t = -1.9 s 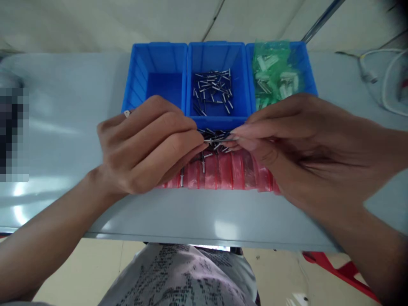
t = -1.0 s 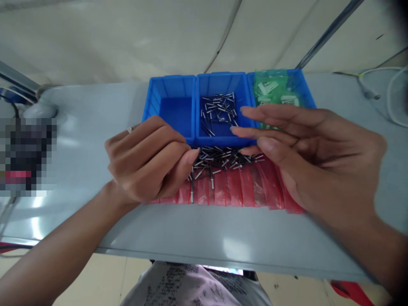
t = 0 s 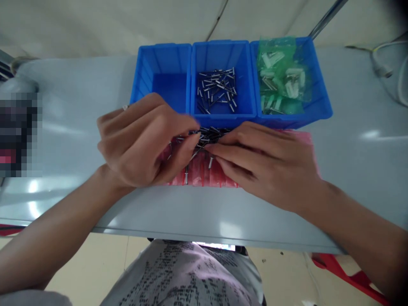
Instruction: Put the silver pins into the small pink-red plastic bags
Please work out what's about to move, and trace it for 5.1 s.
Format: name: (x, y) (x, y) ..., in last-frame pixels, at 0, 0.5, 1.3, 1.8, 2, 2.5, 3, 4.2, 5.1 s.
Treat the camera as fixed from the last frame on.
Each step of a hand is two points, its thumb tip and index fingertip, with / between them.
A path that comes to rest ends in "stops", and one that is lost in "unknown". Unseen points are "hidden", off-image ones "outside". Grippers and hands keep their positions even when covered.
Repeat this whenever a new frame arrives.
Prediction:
silver pin with dark stem: hidden (216, 149) (226, 139) (230, 134) hidden hidden hidden hidden hidden
left hand: (190, 140)/(191, 129) (201, 148)/(197, 140) (200, 152)/(201, 138) (182, 135)/(175, 147) (179, 124)/(167, 143) (180, 125)/(176, 133) (201, 145)/(201, 139) (184, 130)/(188, 128) (183, 132)/(186, 132)
right hand: (221, 157)/(207, 152) (226, 148)/(216, 142) (247, 138)/(240, 123) (238, 135)/(231, 125) (237, 136)/(223, 133) (218, 160)/(201, 152) (230, 142)/(225, 141) (257, 124)/(250, 72) (224, 157)/(208, 149)

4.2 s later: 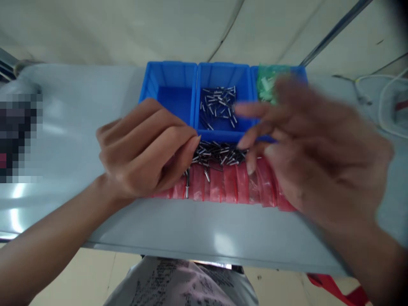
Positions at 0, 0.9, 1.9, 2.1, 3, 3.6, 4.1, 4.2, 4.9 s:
silver pin with dark stem: hidden hidden (218, 159) (226, 155) hidden hidden hidden hidden hidden
silver pin with dark stem: hidden hidden hidden hidden hidden (211, 166) (224, 156) stops
left hand: (188, 145)/(193, 144) (187, 146)/(190, 147) (206, 161)/(214, 151) (205, 164)/(209, 154) (183, 143)/(196, 129) (184, 144)/(193, 139) (200, 164)/(207, 146) (200, 162)/(206, 147) (198, 160)/(202, 151)
right hand: (260, 147)/(257, 104) (224, 171)/(210, 163) (230, 160)/(221, 162) (233, 156)/(232, 157) (262, 140)/(258, 106) (228, 165)/(216, 164) unknown

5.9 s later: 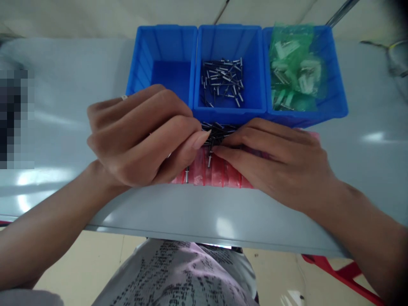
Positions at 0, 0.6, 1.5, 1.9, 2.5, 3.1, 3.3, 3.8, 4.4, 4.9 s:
silver pin with dark stem: hidden (229, 141) (233, 128) hidden hidden hidden hidden hidden hidden hidden
silver pin with dark stem: hidden hidden hidden hidden hidden (230, 140) (229, 131) (241, 92) hidden hidden
left hand: (182, 135)/(192, 131) (194, 141)/(209, 133) (206, 153)/(205, 131) (181, 141)/(182, 141) (184, 138)/(181, 141) (198, 141)/(204, 132) (197, 131)/(200, 132) (189, 146)/(183, 144) (182, 136)/(181, 143) (206, 144)/(213, 126)
right hand: (228, 151)/(218, 153) (240, 145)/(235, 141) (256, 121)/(262, 109) (251, 140)/(234, 121) (233, 148)/(219, 142) (243, 143)/(247, 136) (256, 128)/(262, 117) (273, 113)/(281, 83) (230, 151)/(214, 150) (246, 139)/(232, 131)

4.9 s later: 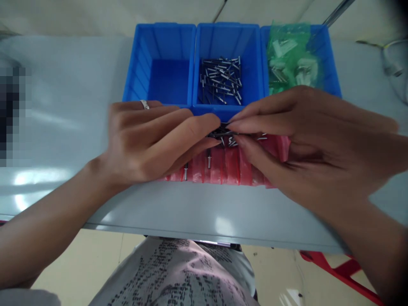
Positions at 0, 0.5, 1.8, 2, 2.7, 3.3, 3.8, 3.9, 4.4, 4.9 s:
left hand: (204, 140)/(211, 122) (202, 135)/(204, 132) (183, 120)/(173, 138) (185, 121)/(166, 140) (184, 126)/(169, 140) (204, 139)/(203, 123) (182, 129)/(172, 140) (183, 129)/(171, 141) (183, 126)/(172, 143) (204, 127)/(201, 111)
right hand: (244, 136)/(230, 127) (239, 132)/(231, 135) (239, 151)/(218, 149) (238, 153)/(219, 152) (237, 147)/(232, 149) (256, 122)/(250, 122) (263, 111)/(238, 99) (230, 150)/(215, 143) (230, 146)/(214, 143) (235, 159)/(217, 148)

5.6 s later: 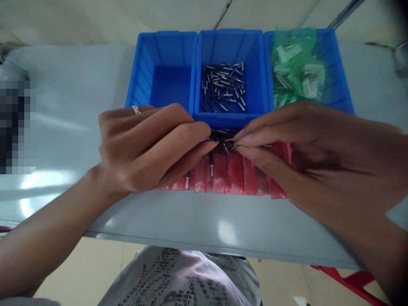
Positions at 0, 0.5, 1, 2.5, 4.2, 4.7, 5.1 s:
left hand: (206, 140)/(201, 131) (208, 147)/(204, 133) (171, 114)/(182, 117) (187, 136)/(190, 134) (193, 135)/(192, 125) unknown
right hand: (247, 146)/(240, 153) (246, 142)/(247, 136) (310, 92)/(305, 40) (248, 143)/(230, 138) (239, 155)/(226, 148) unknown

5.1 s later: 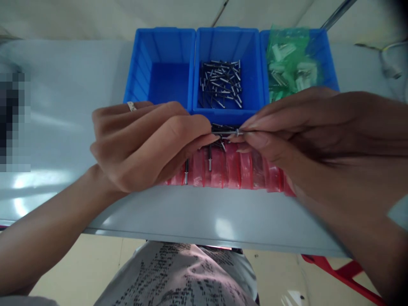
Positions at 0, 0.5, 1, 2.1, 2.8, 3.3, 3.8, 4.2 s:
silver pin with dark stem: (232, 133) (252, 104) hidden hidden hidden hidden hidden hidden
silver pin with dark stem: hidden hidden hidden hidden (220, 136) (225, 133) (222, 136) (226, 129)
left hand: (197, 136)/(201, 128) (212, 151)/(207, 116) (190, 122)/(187, 127) (191, 128)/(192, 134) (197, 127)/(199, 124) (206, 144)/(200, 122) (201, 137)/(204, 124) (199, 145)/(195, 126)
right hand: (256, 130)/(252, 122) (268, 117)/(274, 87) (228, 149)/(214, 146) (224, 155)/(207, 147) (237, 137)/(227, 135) (244, 131)/(251, 120) (243, 132)/(249, 122) (250, 124)/(256, 117)

